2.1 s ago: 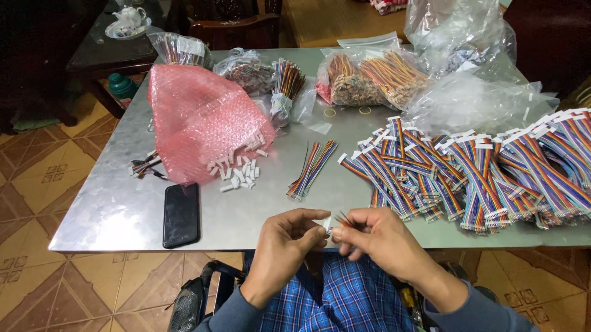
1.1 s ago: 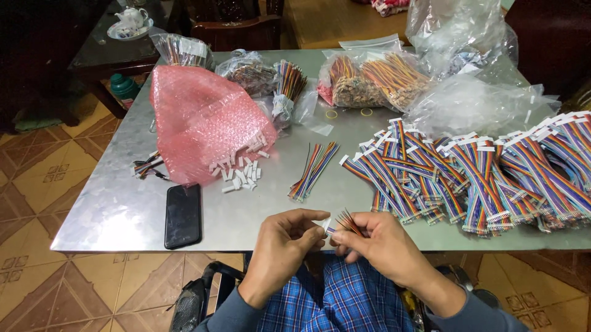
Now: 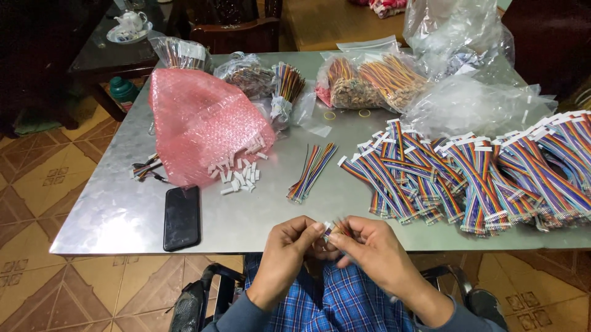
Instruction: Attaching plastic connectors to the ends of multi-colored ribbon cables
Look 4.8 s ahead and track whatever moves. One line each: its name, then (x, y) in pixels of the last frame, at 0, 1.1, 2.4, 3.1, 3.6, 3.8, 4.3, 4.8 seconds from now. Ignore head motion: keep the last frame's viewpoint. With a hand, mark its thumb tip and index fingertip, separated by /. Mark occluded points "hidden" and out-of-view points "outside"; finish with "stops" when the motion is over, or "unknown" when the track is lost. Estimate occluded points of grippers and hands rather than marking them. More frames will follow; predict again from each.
rainbow ribbon cable: (347, 234) (358, 240) (341, 254) (355, 283) (364, 281) (370, 283) (370, 283) (375, 284)
white plastic connector: (328, 228) (351, 193) (340, 205) (329, 227) (320, 243) (323, 236) stops
left hand: (323, 224)/(325, 241) (349, 248)/(343, 228) (350, 302)/(339, 306) (325, 231)/(319, 243) (319, 242)/(323, 243) (319, 235)/(325, 229) (321, 232)/(328, 229) (323, 235)/(330, 231)
right hand: (330, 236)/(331, 244) (346, 207)/(344, 209) (346, 223)/(346, 223) (326, 244)/(325, 247) (334, 239)/(335, 244) (336, 240)/(335, 245) (334, 238)/(334, 247) (337, 239)/(339, 249)

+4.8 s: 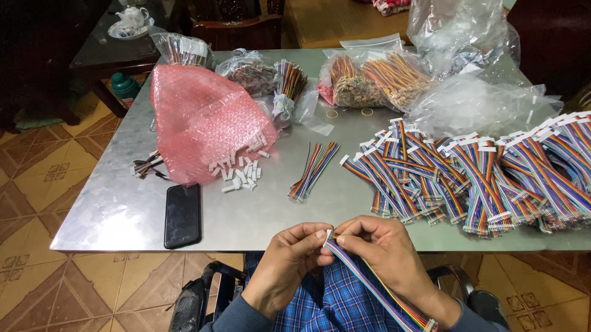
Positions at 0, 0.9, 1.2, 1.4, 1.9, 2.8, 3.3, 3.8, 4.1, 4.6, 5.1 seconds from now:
rainbow ribbon cable: (377, 284) (374, 285) (379, 291) (380, 289) (378, 276) (354, 263) (353, 268) (406, 196) (402, 183) hidden hidden
white plastic connector: (329, 236) (333, 234) (331, 231) (332, 229) (331, 229) (330, 234) (314, 229) (389, 178) hidden hidden hidden
rainbow ribbon cable: (319, 172) (319, 172) (319, 172) (319, 172) (319, 172) (319, 172) (319, 172) (319, 172) (308, 171) (334, 192) (329, 204)
left hand: (325, 234)/(331, 230) (334, 240)/(335, 229) (332, 237)/(332, 228) (332, 235)/(333, 226) (332, 233)/(334, 224) (329, 228)/(329, 242) (313, 220)/(313, 239) (311, 206)/(303, 187) (282, 187)/(291, 178) (324, 228)/(313, 200) (328, 233)/(306, 203)
right hand: (338, 239)/(341, 248) (342, 238)/(345, 249) (341, 239)/(341, 250) (340, 237)/(340, 245) (339, 235)/(340, 246) (332, 239)/(329, 245) (326, 250)/(335, 257) (389, 178)/(395, 187) (359, 211)/(362, 201) (323, 228)/(327, 231) (336, 232)/(341, 236)

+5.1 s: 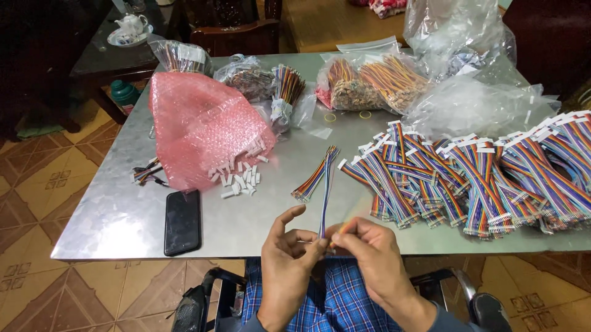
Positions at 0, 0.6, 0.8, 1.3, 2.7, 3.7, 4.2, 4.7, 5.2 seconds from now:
rainbow ribbon cable: (326, 210) (348, 229) (352, 230) (354, 261) (370, 263) (352, 235) stops
left hand: (326, 238)/(304, 208) (334, 262)/(316, 218) (335, 269)/(319, 227) (330, 282)/(323, 246) (229, 195)/(227, 198) (326, 229)/(330, 222) (329, 232)/(334, 225) (334, 239)/(337, 228) (332, 237)/(336, 231)
right hand: (335, 238)/(340, 241) (325, 244)/(322, 245) (332, 236)/(334, 237) (338, 233)/(355, 244) (337, 240)/(340, 244) (339, 240)/(334, 248) (340, 239)/(359, 254) (343, 243)/(345, 251) (340, 241)/(340, 251)

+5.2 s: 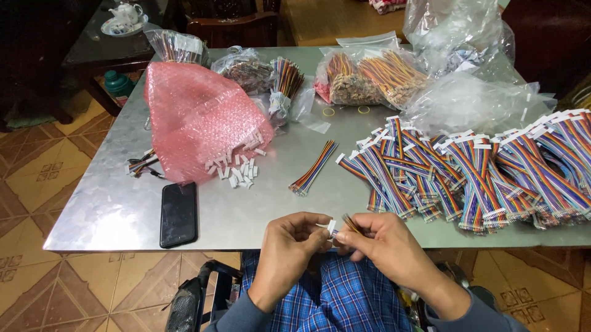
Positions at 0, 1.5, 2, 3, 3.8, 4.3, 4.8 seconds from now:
rainbow ribbon cable: (351, 229) (345, 231) (361, 236) (342, 248) (345, 293) (364, 277) (367, 274)
white plastic connector: (331, 227) (332, 222) (354, 190) (339, 198) hidden hidden (316, 263)
left hand: (329, 230)/(333, 224) (329, 223)/(330, 235) (364, 272)/(359, 280) (347, 291)/(333, 296) (341, 241)/(329, 247) (330, 230)/(324, 241) (327, 250)/(328, 241)
right hand: (337, 234)/(337, 244) (331, 236)/(329, 243) (354, 202)/(346, 208) (349, 222)/(347, 220) (329, 257)/(340, 261) (332, 241)/(332, 248) (343, 228)/(343, 236)

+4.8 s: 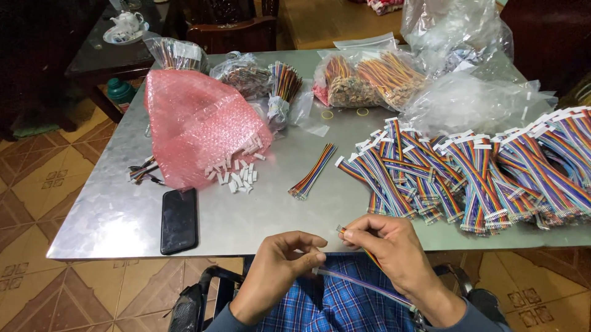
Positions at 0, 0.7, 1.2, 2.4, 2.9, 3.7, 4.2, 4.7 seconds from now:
rainbow ribbon cable: (368, 279) (365, 284) (368, 285) (352, 251) (348, 246) (343, 246) (341, 253) (357, 250)
white plastic connector: (316, 268) (324, 236) (325, 237) (328, 232) (324, 230) (328, 232) (318, 237) (316, 214)
left hand: (327, 255)/(328, 246) (320, 234)/(324, 231) (321, 237)/(326, 231) (328, 238)/(328, 229) (324, 235)/(325, 226) (329, 239)/(330, 229) (316, 228)/(318, 245) (304, 212)/(305, 220)
right hand: (343, 233)/(343, 240) (334, 240)/(331, 247) (334, 239)/(332, 248) (337, 235)/(335, 242) (335, 237)/(332, 244) (335, 236)/(331, 244) (327, 245)/(333, 256) (348, 242)/(348, 252)

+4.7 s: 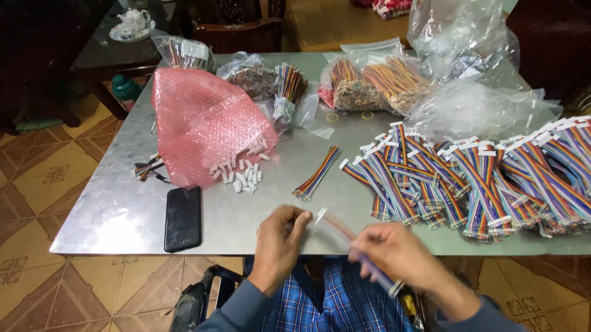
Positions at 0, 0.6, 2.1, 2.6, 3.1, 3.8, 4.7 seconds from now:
rainbow ribbon cable: (360, 253) (382, 199) hidden hidden hidden hidden hidden
rainbow ribbon cable: (318, 173) (321, 173) (346, 220) (354, 241) (346, 276) (353, 274) (363, 240)
left hand: (308, 214)/(309, 221) (293, 187)/(296, 185) (334, 254)/(318, 212) (339, 283)/(323, 238) (325, 258)/(324, 239) (324, 242)/(319, 247) (312, 237)/(312, 224)
right hand: (351, 245)/(351, 254) (370, 213)/(372, 199) (327, 249)/(321, 243) (340, 231)/(344, 236) (327, 249)/(346, 260) (325, 248)/(328, 254) (342, 235)/(345, 244)

